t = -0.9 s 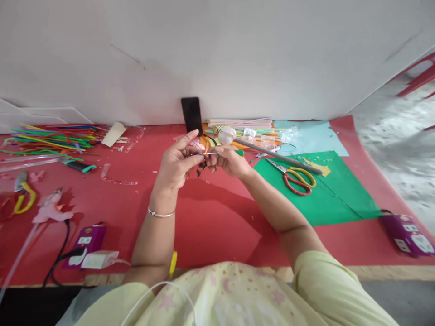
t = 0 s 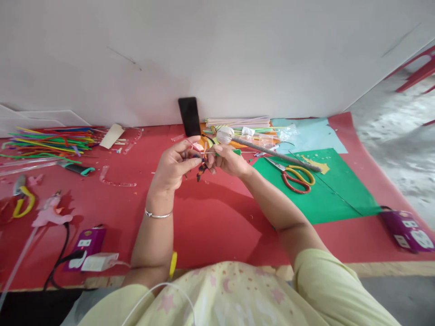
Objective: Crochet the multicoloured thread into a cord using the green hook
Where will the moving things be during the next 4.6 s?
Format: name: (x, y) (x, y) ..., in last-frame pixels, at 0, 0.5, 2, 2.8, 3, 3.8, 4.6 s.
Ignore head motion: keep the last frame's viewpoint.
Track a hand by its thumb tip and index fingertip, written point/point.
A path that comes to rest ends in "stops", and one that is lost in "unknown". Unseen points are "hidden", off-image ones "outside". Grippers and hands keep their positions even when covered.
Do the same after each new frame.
green-handled crochet hook: (233, 152) (235, 155) (221, 168) (230, 158) (230, 158) (229, 164) (231, 162)
multicoloured crocheted cord: (202, 164) (200, 163) (192, 155) (197, 163) (199, 161) (201, 155) (199, 166)
left hand: (205, 162)/(201, 140) (202, 160)/(200, 140) (194, 157)/(193, 140) (202, 152)/(197, 135) (205, 153)/(196, 134) (206, 150)/(201, 134) (198, 157)/(198, 142)
right hand: (215, 143)/(211, 163) (216, 145)/(210, 163) (205, 165)/(200, 162) (212, 146)/(208, 161) (211, 145)/(208, 159) (217, 148)/(208, 160) (211, 161)/(207, 163)

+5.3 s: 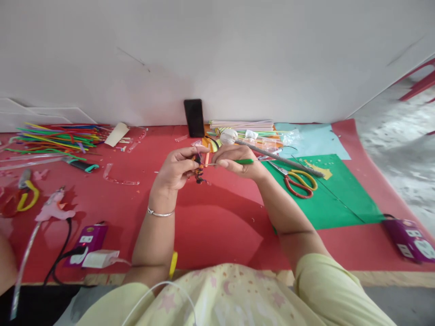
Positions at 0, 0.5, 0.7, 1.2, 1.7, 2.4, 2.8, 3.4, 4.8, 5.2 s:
green-handled crochet hook: (242, 162) (238, 157) (240, 156) (240, 150) (242, 148) (244, 140) (239, 140) (232, 147) (169, 87) (188, 96)
multicoloured crocheted cord: (199, 169) (203, 152) (204, 156) (219, 162) (209, 158) (214, 151) (206, 152) (205, 157) (151, 117) (171, 121)
left hand: (201, 165)/(208, 151) (209, 154)/(203, 141) (205, 146)/(205, 144) (203, 155)/(202, 141) (210, 139)/(208, 124) (227, 120)/(228, 121) (214, 110)/(215, 124) (215, 142)/(211, 143) (118, 78)/(113, 91) (145, 91)/(139, 102)
right hand: (217, 163)/(216, 172) (217, 145)/(209, 161) (223, 142)/(213, 161) (224, 137)/(218, 157) (224, 128)/(217, 153) (236, 117)/(227, 145) (224, 117)/(221, 145) (221, 126)/(213, 149) (151, 242)/(150, 227) (153, 239)/(156, 232)

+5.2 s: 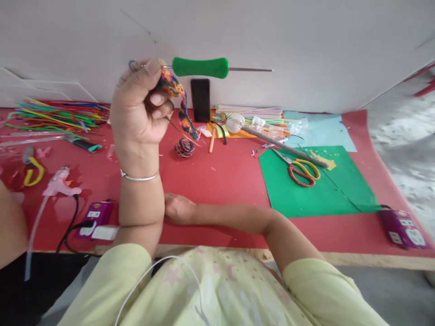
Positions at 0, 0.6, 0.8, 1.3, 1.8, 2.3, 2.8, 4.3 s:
green-handled crochet hook: (200, 68) (189, 37) (192, 60) (188, 80) (203, 117) (220, 127) (226, 120) (228, 127)
multicoloured crocheted cord: (180, 96) (165, 77) (174, 96) (171, 103) (186, 129) (200, 138) (209, 129) (211, 139)
small yellow strip: hidden (152, 215) (166, 220) (169, 220) (173, 221) stops
left hand: (154, 58)/(149, 70) (109, 28)/(125, 44) (132, 56)/(137, 72) (150, 75)/(143, 92) (183, 110)/(175, 115) (207, 122)/(201, 128) (205, 119)/(203, 106) (207, 133)/(206, 116)
right hand: (157, 218)/(159, 213) (150, 218)/(149, 213) (160, 226)/(162, 216) (168, 224)/(167, 220) (190, 175)/(201, 174) (216, 111)/(214, 136) (227, 107)/(220, 135) (225, 110)/(222, 140)

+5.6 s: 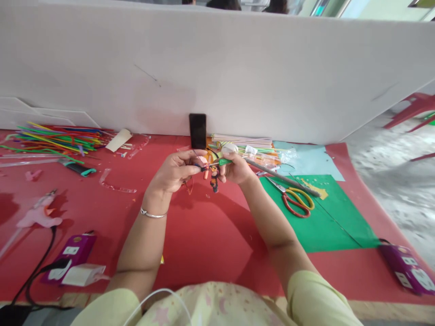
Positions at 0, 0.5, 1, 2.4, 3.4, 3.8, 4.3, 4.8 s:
green-handled crochet hook: (224, 162) (222, 163) (219, 167) (216, 165) (217, 168) (221, 163) stops
multicoloured crocheted cord: (213, 176) (214, 178) (213, 179) (199, 161) (195, 159) (200, 172) (199, 171) (203, 170)
left hand: (205, 170)/(206, 157) (205, 172)/(207, 158) (205, 174)/(208, 159) (195, 156)/(192, 146) (189, 160)/(190, 150) (195, 164)/(196, 155) (198, 156)/(195, 158) (202, 161)/(200, 162)
right hand: (220, 153)/(221, 173) (217, 153)/(222, 174) (214, 155)/(222, 176) (205, 162)/(205, 175) (207, 171)/(201, 168) (218, 156)/(205, 166) (209, 162)/(205, 173) unknown

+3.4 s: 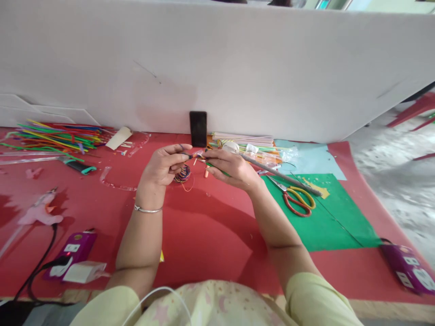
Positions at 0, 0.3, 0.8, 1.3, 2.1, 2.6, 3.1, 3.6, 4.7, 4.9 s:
green-handled crochet hook: (217, 167) (222, 162) (218, 163) (220, 163) (223, 162) (222, 159) (222, 158) (225, 158) (234, 162) (234, 162)
multicoloured crocheted cord: (195, 158) (201, 171) (200, 169) (204, 169) (206, 168) (201, 169) (201, 167) (200, 169) (196, 173) (195, 173)
left hand: (189, 159)/(190, 149) (195, 162)/(196, 153) (199, 154)/(195, 156) (202, 159)/(200, 160) (203, 156)/(199, 139) (205, 151)/(202, 139) (204, 154)/(197, 138) (200, 157)/(199, 142) (198, 162)/(200, 147) (198, 163)/(201, 149)
right hand: (208, 170)/(201, 166) (218, 154)/(206, 165) (210, 161)/(205, 171) unknown

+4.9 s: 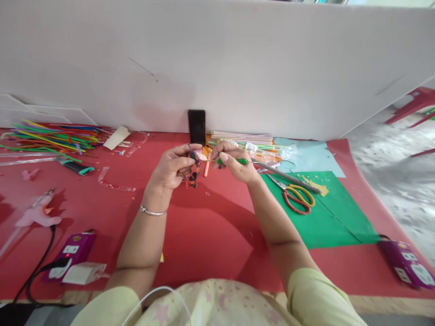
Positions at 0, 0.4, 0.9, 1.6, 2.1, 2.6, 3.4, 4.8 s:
green-handled crochet hook: (233, 161) (232, 161) (221, 156) (220, 156) (223, 158) (225, 158) (225, 160) (230, 164)
multicoloured crocheted cord: (194, 172) (198, 168) (201, 167) (200, 166) (196, 169) (195, 169) (194, 169) (190, 166)
right hand: (221, 152)/(214, 168) (221, 149)/(211, 162) (214, 138)/(210, 156) (217, 134)/(209, 156) (221, 140)/(206, 154) (219, 147)/(207, 155) (217, 155)/(207, 166) (216, 165)/(210, 168)

